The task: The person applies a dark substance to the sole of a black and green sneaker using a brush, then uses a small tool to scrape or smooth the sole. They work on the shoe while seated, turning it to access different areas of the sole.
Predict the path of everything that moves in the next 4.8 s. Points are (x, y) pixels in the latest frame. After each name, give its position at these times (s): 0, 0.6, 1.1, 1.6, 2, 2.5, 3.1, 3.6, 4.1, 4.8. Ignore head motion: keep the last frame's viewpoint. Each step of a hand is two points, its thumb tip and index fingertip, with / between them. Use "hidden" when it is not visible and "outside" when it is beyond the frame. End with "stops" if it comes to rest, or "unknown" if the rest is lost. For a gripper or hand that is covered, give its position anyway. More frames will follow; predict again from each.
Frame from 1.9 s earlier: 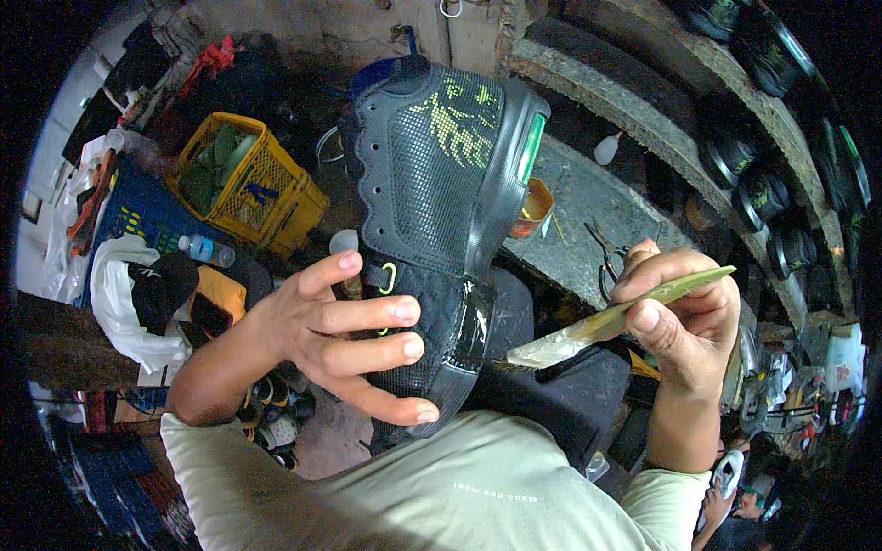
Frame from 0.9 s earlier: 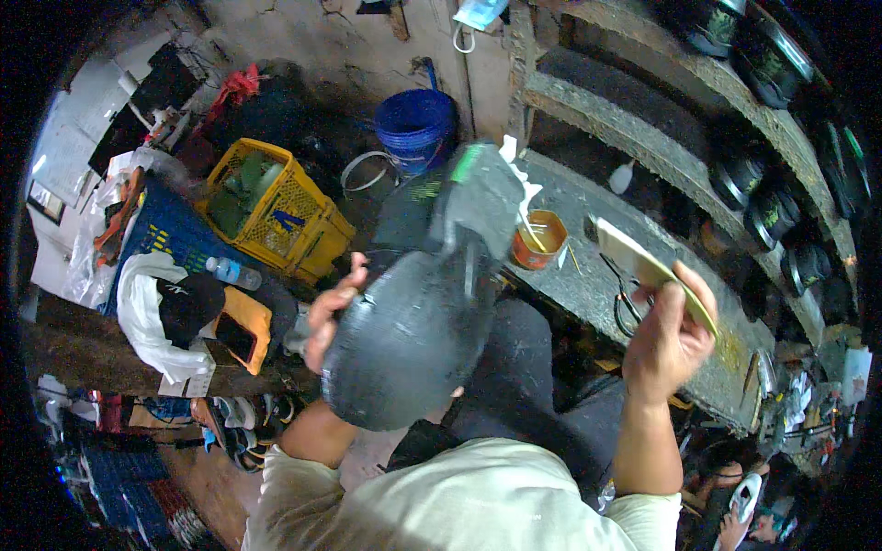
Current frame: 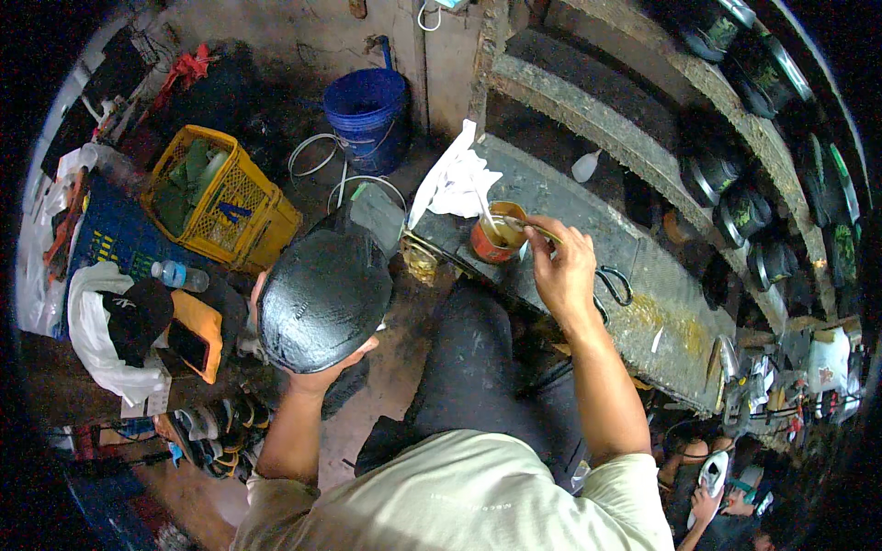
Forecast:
black and green sneaker: (338, 269) (329, 271) (327, 280) (350, 280) (326, 289) (335, 302) (344, 302) (343, 307) (317, 267) (347, 365)
yellow-green handled glue brush: (531, 230) (550, 231) (576, 223) (436, 284) (439, 343) (476, 344) (460, 413) (470, 385) (557, 336) (579, 366)
left hand: (376, 342)/(285, 275) (381, 343)/(276, 284) (328, 353)/(255, 275) (360, 338)/(294, 294) (330, 370)/(278, 383) (386, 381)/(290, 438) (399, 390)/(307, 433) (369, 378)/(304, 407) (286, 336)/(255, 289) (203, 375)/(257, 333)
right hand: (530, 232)/(528, 220) (543, 231)/(544, 220) (581, 222)/(576, 211) (449, 294)/(451, 261) (455, 344)/(452, 316) (493, 362)/(499, 326) (476, 426)/(476, 413) (495, 395)/(491, 363) (600, 360)/(596, 313) (570, 388)/(592, 367)

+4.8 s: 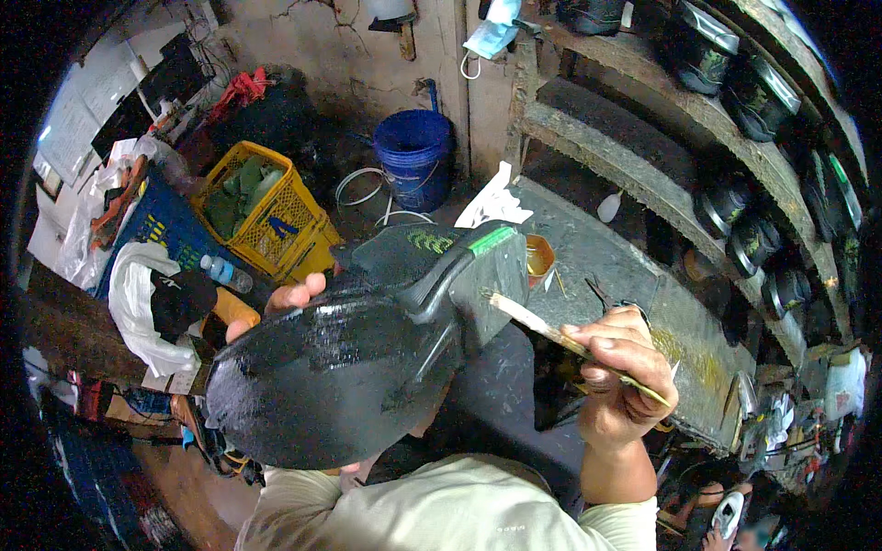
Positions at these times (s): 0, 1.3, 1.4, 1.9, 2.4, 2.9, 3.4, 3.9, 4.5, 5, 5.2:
black and green sneaker: (383, 337) (392, 344) (389, 344) (388, 346) (396, 347) (384, 351) (380, 351) (371, 314) (397, 326) (404, 322) (406, 323)
yellow-green handled glue brush: (576, 349) (535, 396) (541, 396) (561, 374) (543, 403) (575, 346) (565, 365) (584, 339) (487, 361) (487, 370) (497, 378)
left hand: (257, 327)/(314, 297) (244, 345)/(270, 297) (245, 347)/(270, 299) (236, 358)/(256, 304) (246, 355)/(264, 297) (225, 367)/(237, 306) (227, 346)/(239, 282) (245, 320)/(287, 243) (307, 278)/(355, 257) (314, 269)/(376, 251) (315, 269)/(374, 248)
right hand: (569, 369)/(587, 348) (524, 425)/(542, 404) (527, 423)/(546, 401) (549, 402)/(566, 379) (524, 434)/(546, 411) (560, 374)/(577, 353) (559, 374)/(575, 356) (604, 360)/(608, 332) (483, 374)/(485, 358) (484, 378)/(486, 365) (494, 387)/(498, 374)

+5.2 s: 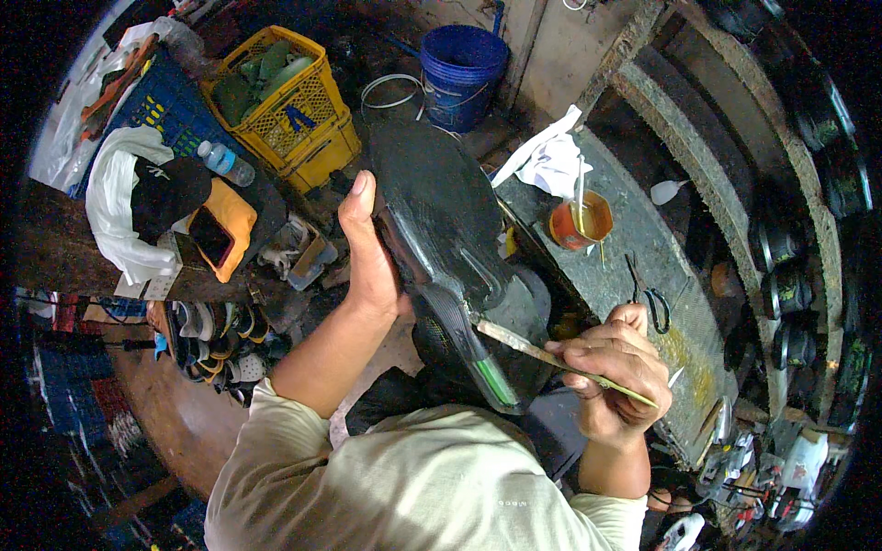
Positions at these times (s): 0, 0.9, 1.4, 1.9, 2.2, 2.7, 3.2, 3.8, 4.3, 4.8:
black and green sneaker: (452, 262) (466, 283) (472, 287) (451, 281) (436, 272) (431, 275) (421, 269) hidden hidden hidden
yellow-green handled glue brush: (564, 362) (591, 377) (594, 393) (588, 397) (572, 412) (591, 389) (582, 396) (559, 411) (659, 409) (563, 419)
left hand: (349, 171)/(429, 159) (369, 162)/(454, 167) (380, 164)/(460, 172) (319, 199)/(405, 159) (307, 214)/(396, 165) (295, 229)/(380, 166) (289, 237)/(374, 164) unknown
right hand: (557, 371)/(566, 358) (593, 388)/(587, 367) (582, 402)/(584, 388) (583, 416)/(590, 395) (556, 420)/(568, 410) (584, 407)/(587, 395) (577, 408)/(571, 397) (562, 428)/(558, 409) (664, 426)/(685, 392) (558, 422)/(560, 370)

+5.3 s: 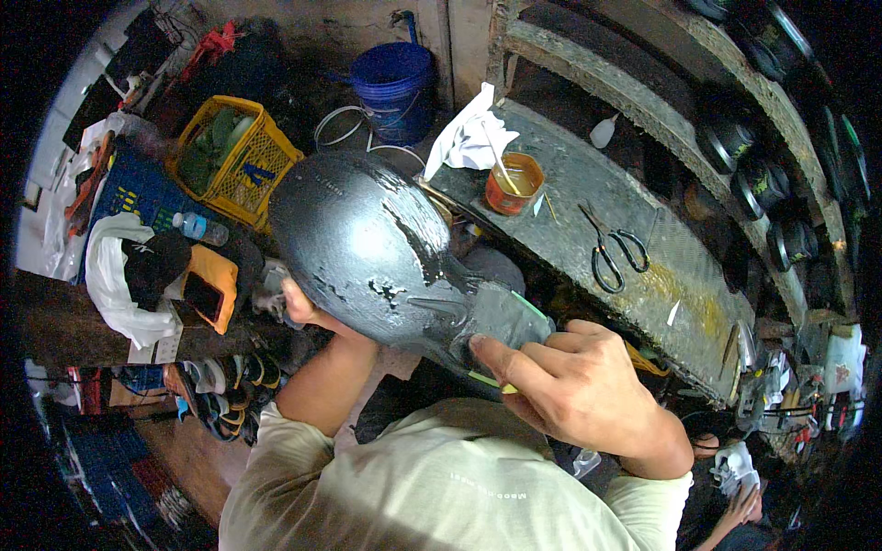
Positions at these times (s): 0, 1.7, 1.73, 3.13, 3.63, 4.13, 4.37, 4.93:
black and green sneaker: (400, 275) (431, 280) (431, 280) (511, 315) (511, 322) (519, 330) (522, 339) (528, 341)
yellow-green handled glue brush: (513, 388) (523, 404) (524, 405) (603, 348) (606, 354) (607, 363) stops
left hand: (269, 291)/(332, 191) (303, 274)/(378, 188) (304, 273)/(379, 188) (389, 268)/(489, 218) (403, 269)/(492, 224) (425, 270)/(507, 238) (425, 275)/(504, 243) (433, 284)/(514, 253)
right hand: (518, 390)/(474, 326) (531, 412)/(508, 343) (531, 413)/(509, 345) (561, 379)/(600, 370) (563, 383)/(601, 373) (565, 389)/(601, 384) (565, 398)/(598, 389) (566, 397)/(596, 387)

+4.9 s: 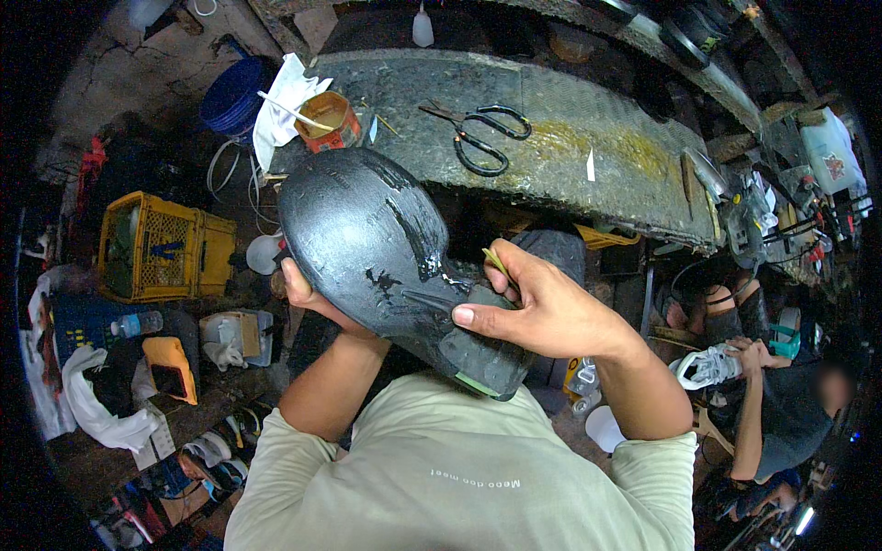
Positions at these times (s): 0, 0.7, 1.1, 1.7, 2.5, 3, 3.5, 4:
yellow-green handled glue brush: (499, 264) (525, 254) (522, 332) (518, 360) (539, 344) (527, 347) (534, 348) (600, 319)
left hand: (272, 264)/(321, 191) (279, 258)/(333, 185) (278, 259)/(329, 186) (281, 261)/(325, 194) (275, 304)/(340, 203) (300, 301)/(362, 205) (302, 298)/(368, 210) (273, 275)/(338, 200)
right hand: (454, 319)/(503, 290) (483, 286)/(515, 280) (503, 324)/(480, 296) (488, 350)/(486, 326) (504, 318)/(506, 304) (510, 318)/(515, 312) (516, 319)/(521, 312) (550, 293)/(572, 300)

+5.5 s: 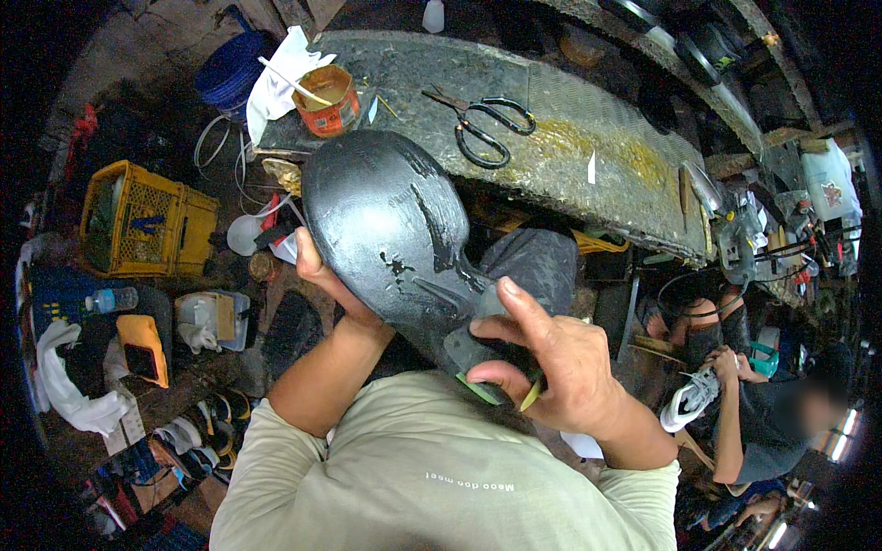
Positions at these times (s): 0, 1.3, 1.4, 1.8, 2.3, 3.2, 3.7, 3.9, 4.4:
black and green sneaker: (411, 262) (422, 267) (430, 266) (439, 264) (353, 260) (323, 235) (483, 256) (568, 270) (552, 311)
yellow-green handled glue brush: (533, 391) (587, 364) (626, 336) (621, 307) (616, 278) (340, 88) stops
left hand: (301, 229)/(355, 180) (305, 232)/(356, 183) (305, 236)/(365, 176) (328, 223)/(372, 179) (230, 256)/(272, 186) (194, 273)/(209, 217) (345, 309)/(412, 220) (483, 370)/(477, 305) (532, 325)/(547, 304)
right hand: (478, 381)/(501, 277) (527, 337)/(556, 284) (565, 323)/(584, 288) (635, 337)/(616, 318) (682, 259)/(637, 269) (498, 197)/(481, 204) (579, 296)/(510, 230) (633, 263)/(561, 209) (596, 284)/(563, 267)

